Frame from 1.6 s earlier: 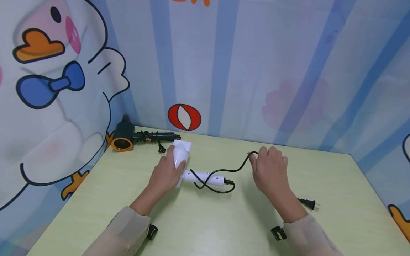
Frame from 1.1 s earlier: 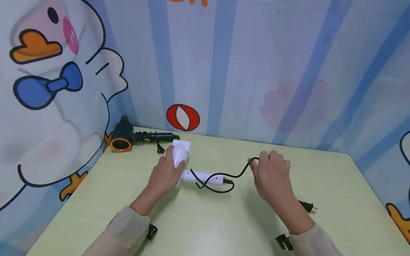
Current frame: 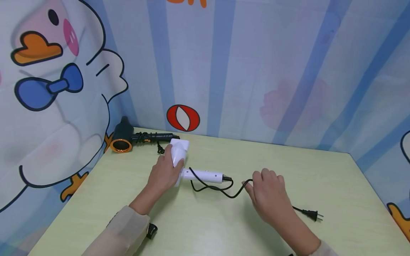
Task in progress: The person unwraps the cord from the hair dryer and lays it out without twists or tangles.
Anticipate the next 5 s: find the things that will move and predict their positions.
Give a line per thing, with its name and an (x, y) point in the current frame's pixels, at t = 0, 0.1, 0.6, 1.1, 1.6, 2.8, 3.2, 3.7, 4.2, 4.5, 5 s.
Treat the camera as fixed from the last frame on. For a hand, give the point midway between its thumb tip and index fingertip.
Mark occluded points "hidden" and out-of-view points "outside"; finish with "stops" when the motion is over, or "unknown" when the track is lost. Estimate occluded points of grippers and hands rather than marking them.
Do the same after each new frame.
black power cord of the white hair dryer: (236, 196) (236, 196) (235, 200) (235, 201) (237, 199) (244, 181) (244, 178) (246, 168) (247, 161) (249, 156) (250, 156)
right hand: (248, 183) (248, 184) (247, 186) (248, 190) (250, 189) (255, 176) (257, 171) (258, 163) (262, 154) (266, 151) (268, 151)

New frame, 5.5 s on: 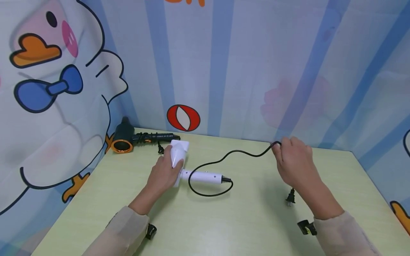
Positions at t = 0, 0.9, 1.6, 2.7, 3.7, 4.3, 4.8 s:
white hair dryer: (183, 172) (180, 172) (173, 173) stops
black power cord of the white hair dryer: (253, 156) (269, 163) (279, 165) (283, 197) (282, 233) (282, 235) (283, 236)
left hand: (178, 151) (175, 151) (167, 152) stops
right hand: (273, 150) (300, 164) (316, 170) (327, 180) (327, 178) (331, 179) (332, 192)

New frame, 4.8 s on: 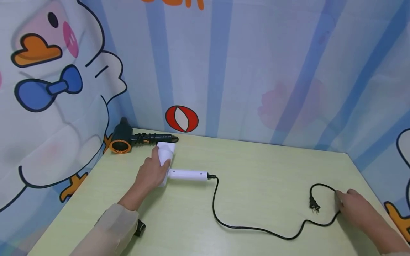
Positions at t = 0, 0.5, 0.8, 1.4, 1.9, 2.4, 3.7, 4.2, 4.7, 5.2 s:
white hair dryer: (170, 172) (170, 171) (172, 170) (181, 164) (188, 158) stops
black power cord of the white hair dryer: (279, 236) (284, 227) (286, 220) (290, 211) (292, 203) (292, 193) (294, 195) (295, 195) (296, 196) (303, 195)
left hand: (165, 152) (165, 151) (167, 150) (176, 146) (183, 142) stops
right hand: (327, 192) (325, 183) (324, 176) (324, 169) (322, 161) (324, 156) (325, 166) (320, 176) (316, 177) (327, 179)

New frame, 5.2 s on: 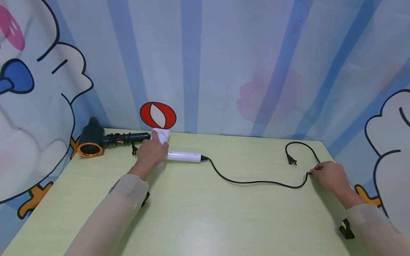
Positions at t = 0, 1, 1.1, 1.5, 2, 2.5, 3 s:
black power cord of the white hair dryer: (282, 185) (292, 170) (292, 169) (291, 178) (290, 185) (291, 185) (287, 185)
left hand: (163, 138) (163, 138) (163, 138) (164, 139) (165, 138) (156, 133) (139, 128)
right hand: (303, 168) (322, 162) (323, 162) (318, 161) (314, 158) (303, 157) (280, 155)

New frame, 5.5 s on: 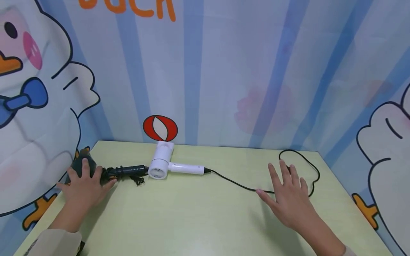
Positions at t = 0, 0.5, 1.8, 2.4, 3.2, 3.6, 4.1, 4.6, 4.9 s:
dark green hair dryer with orange ring: (102, 174) (97, 193) (154, 217) (169, 215) (181, 210) stops
left hand: (116, 171) (112, 190) (155, 195) (169, 192) (179, 187) stops

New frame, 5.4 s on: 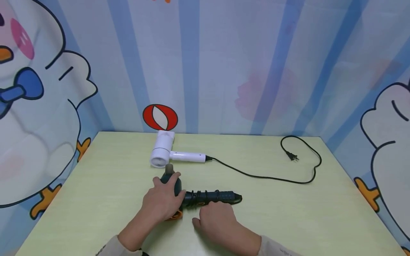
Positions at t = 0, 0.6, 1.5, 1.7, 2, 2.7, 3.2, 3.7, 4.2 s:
left hand: (183, 178) (181, 177) (179, 172) (180, 171) (179, 171) (177, 169) (178, 170) stops
right hand: (203, 215) (209, 215) (216, 208) (215, 205) (215, 204) (221, 194) (221, 191) (221, 192) (226, 193)

